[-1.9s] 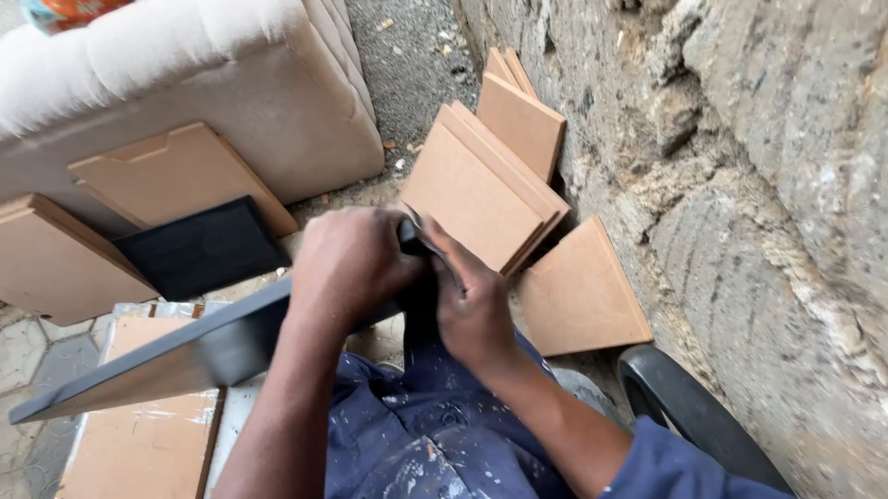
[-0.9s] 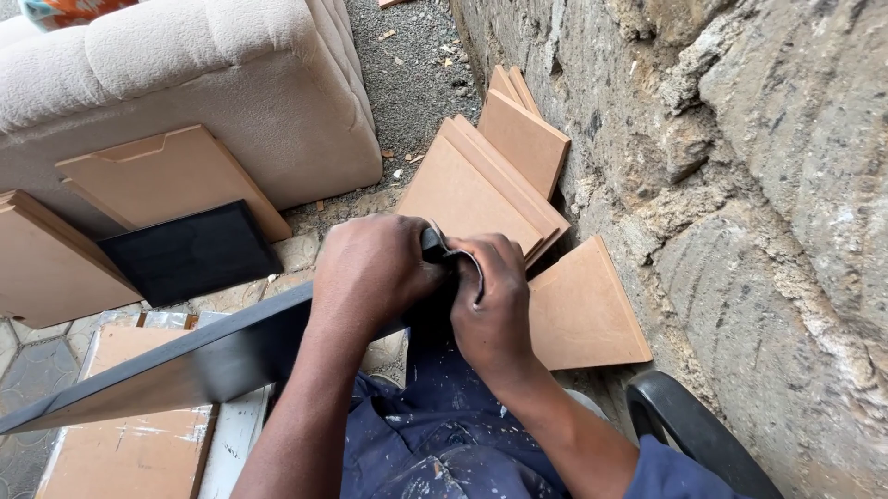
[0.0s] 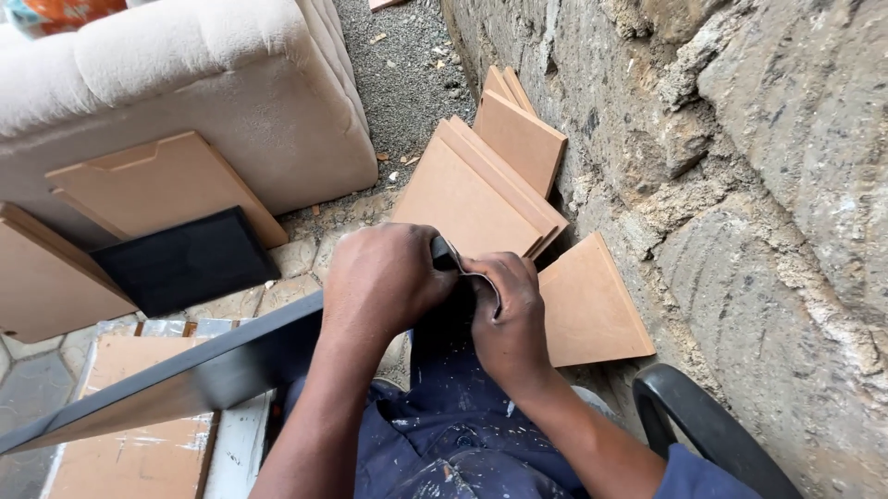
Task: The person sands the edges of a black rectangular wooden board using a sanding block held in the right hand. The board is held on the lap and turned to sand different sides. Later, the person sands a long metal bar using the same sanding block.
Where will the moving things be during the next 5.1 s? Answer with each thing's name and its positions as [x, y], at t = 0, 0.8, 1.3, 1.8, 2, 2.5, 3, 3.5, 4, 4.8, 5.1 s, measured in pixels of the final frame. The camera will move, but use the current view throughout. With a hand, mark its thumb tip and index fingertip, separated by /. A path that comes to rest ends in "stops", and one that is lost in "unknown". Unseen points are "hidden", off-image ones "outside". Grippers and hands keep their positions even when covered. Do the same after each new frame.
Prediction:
long black wooden board: [266, 355] [278, 341] [249, 347] [241, 364] [238, 370] [241, 366] [252, 347] [270, 342] [269, 332] [264, 320] [264, 320]
folded dark sandpaper: [468, 272] [513, 290] [447, 316] [478, 305] [476, 306] [513, 277] [462, 250] [484, 287] [497, 295] [472, 266] [475, 271]
left hand: [441, 276]/[429, 264] [451, 246]/[443, 220] [410, 228]/[417, 184] [426, 225]/[437, 209] [440, 240]/[447, 211] [446, 212]/[429, 211] [420, 179]/[403, 219] [460, 256]/[425, 240] [452, 241]/[420, 229] [441, 234]/[420, 224] [441, 235]/[420, 224]
right hand: [475, 276]/[463, 268] [519, 299]/[506, 284] [448, 322]/[430, 320] [482, 313]/[464, 304] [479, 314]/[461, 303] [524, 277]/[506, 255] [466, 258]/[450, 227] [487, 300]/[477, 275] [504, 296]/[488, 279] [480, 275]/[469, 256] [484, 282]/[471, 264]

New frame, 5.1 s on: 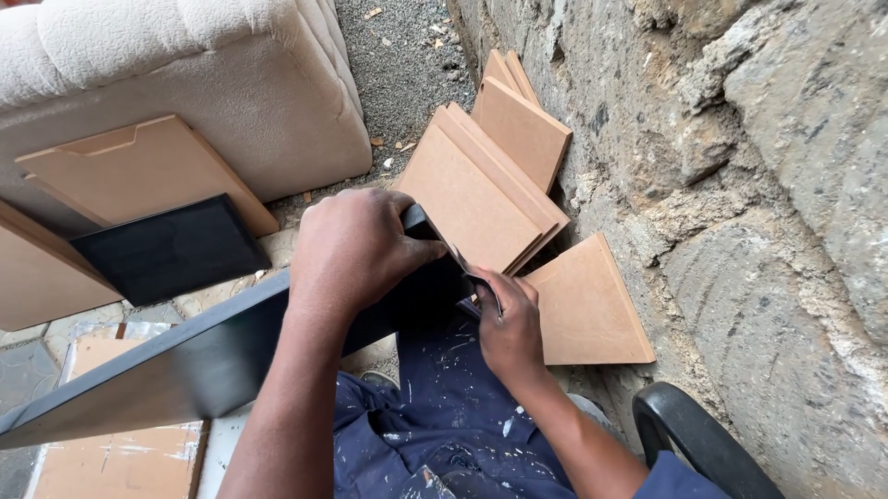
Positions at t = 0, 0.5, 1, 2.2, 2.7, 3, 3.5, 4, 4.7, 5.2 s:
long black wooden board: [243, 348] [243, 354] [256, 360] [250, 356] [255, 353] [262, 353] [262, 351] [252, 355] [257, 351] [262, 350]
folded dark sandpaper: [473, 280] [462, 265] [484, 293] [485, 292] [481, 285] [477, 282] [479, 287] [507, 276] [487, 282] [459, 250]
right hand: [482, 291]/[469, 272] [464, 278]/[457, 257] [490, 302]/[479, 288] [487, 294]/[477, 277] [479, 287]/[470, 273] [475, 283]/[463, 269] [483, 294]/[474, 286] [511, 278]/[507, 269] [496, 285]/[486, 275] [461, 258]/[448, 238]

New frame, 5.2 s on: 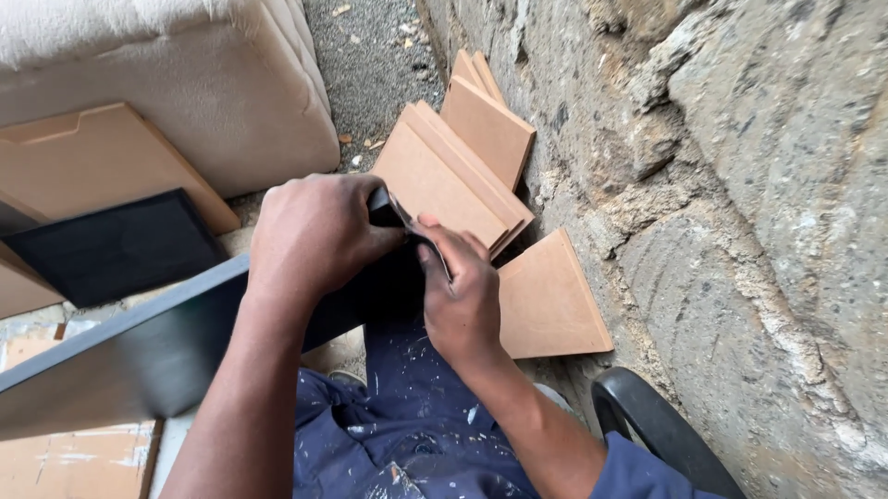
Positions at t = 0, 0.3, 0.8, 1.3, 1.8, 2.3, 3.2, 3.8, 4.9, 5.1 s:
folded dark sandpaper: [422, 238] [424, 246] [409, 222] [440, 304] [393, 298] [441, 283] [408, 203] [411, 214] [419, 227] [419, 231]
right hand: [424, 246]/[411, 226] [428, 254]/[420, 238] [411, 231]/[401, 209] [461, 315]/[450, 306] [410, 303]/[387, 302] [457, 291]/[432, 288] [409, 197]/[401, 196] [407, 208]/[402, 209] [417, 224]/[411, 213] [421, 234]/[413, 224]

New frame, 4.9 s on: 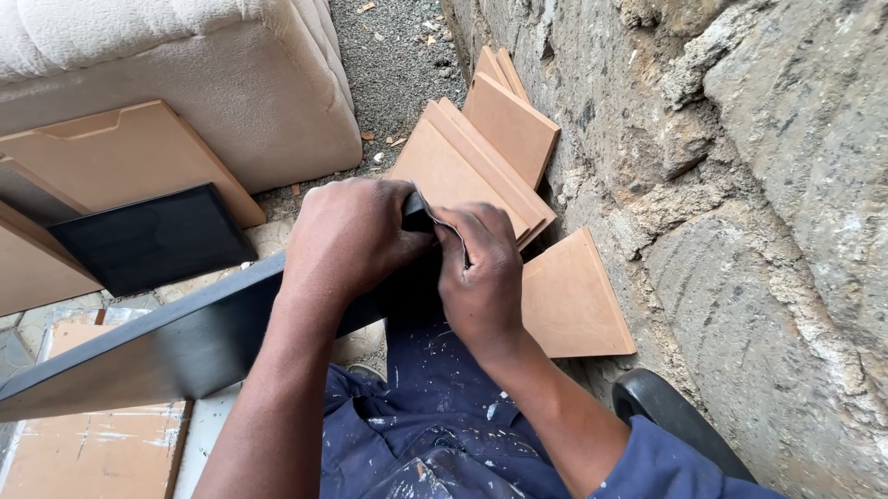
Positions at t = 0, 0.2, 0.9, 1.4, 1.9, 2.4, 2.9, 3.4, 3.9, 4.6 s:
folded dark sandpaper: [441, 225] [441, 228] [461, 269] [461, 267] [458, 260] [467, 275] [469, 274] [469, 279] [460, 265] [445, 238]
left hand: [418, 234]/[405, 218] [419, 236]/[404, 221] [428, 243]/[405, 225] [428, 243]/[405, 220] [441, 225]/[419, 201] [437, 212]/[420, 205] [434, 211]/[419, 205] [433, 212]/[416, 205] [433, 212]/[414, 208] [418, 184]/[397, 214]
right hand: [440, 221]/[434, 210] [443, 232]/[435, 222] [464, 271]/[458, 261] [463, 263]/[451, 254] [460, 268]/[454, 257] [468, 280]/[466, 274] [471, 275]/[465, 272] [472, 281]/[467, 277] [463, 269]/[458, 263] [448, 245]/[440, 236]

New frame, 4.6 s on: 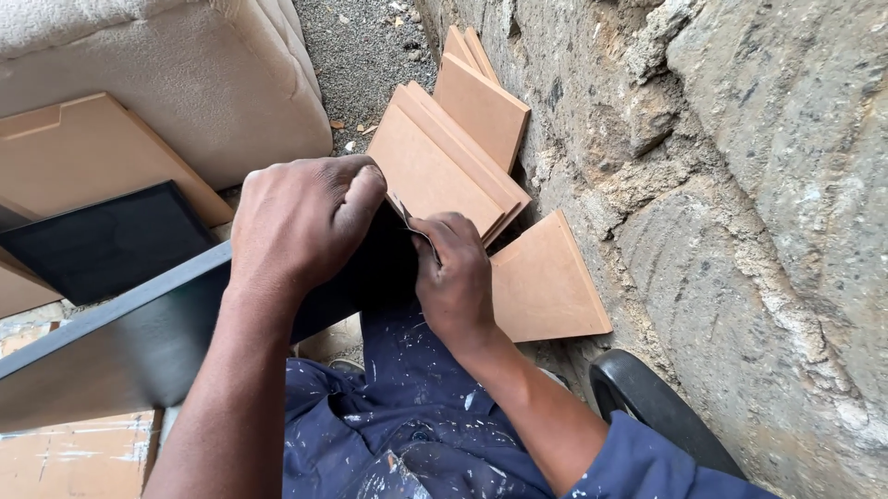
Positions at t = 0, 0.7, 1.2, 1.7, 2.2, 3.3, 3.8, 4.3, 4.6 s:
long black wooden board: [204, 328] [204, 331] [199, 334] [194, 338] [191, 337] [189, 340] [200, 338] stops
folded dark sandpaper: [413, 229] [418, 234] [457, 264] [371, 282] [376, 288] [396, 304] [430, 303] [445, 314] [442, 305]
left hand: [376, 174]/[358, 207] [345, 164]/[365, 116] [351, 160]/[374, 147] [347, 156]/[357, 145] [344, 137]/[348, 160] [359, 162]/[359, 153] [387, 181]/[379, 177] [388, 173]/[373, 187] [390, 179]/[371, 195]
right hand: [418, 236]/[408, 227] [420, 236]/[409, 225] [458, 274]/[458, 270] [377, 284]/[363, 281] [385, 294]/[379, 294] [400, 309]/[391, 301] [443, 311]/[431, 310] stops

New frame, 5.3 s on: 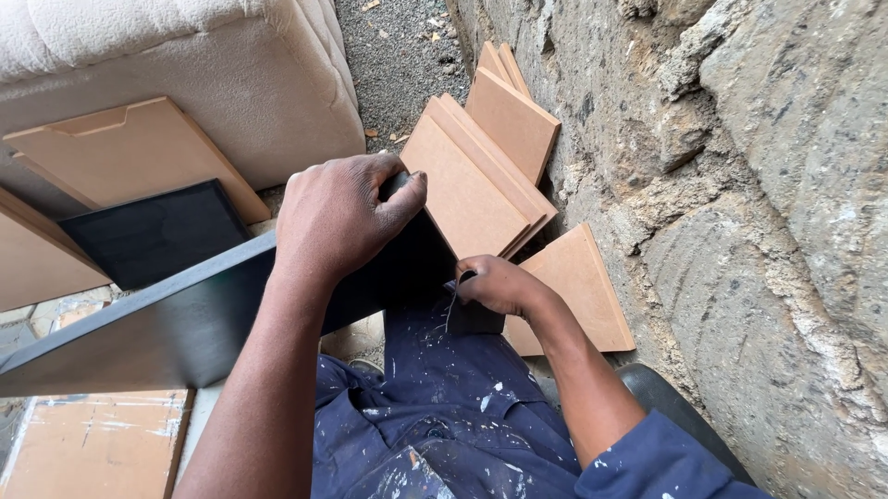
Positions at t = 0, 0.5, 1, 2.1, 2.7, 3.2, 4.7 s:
folded dark sandpaper: [470, 309] [467, 311] [451, 306] [469, 326] [474, 310] [471, 265] [469, 274]
left hand: [422, 177]/[401, 195] [422, 174]/[401, 192] [422, 209]/[410, 189] stops
right hand: [461, 298]/[452, 289] [469, 312]/[458, 308] [459, 297]/[453, 293] [466, 323]/[458, 313] [460, 290]/[457, 290] [472, 264]/[461, 259] [473, 276]/[468, 271]

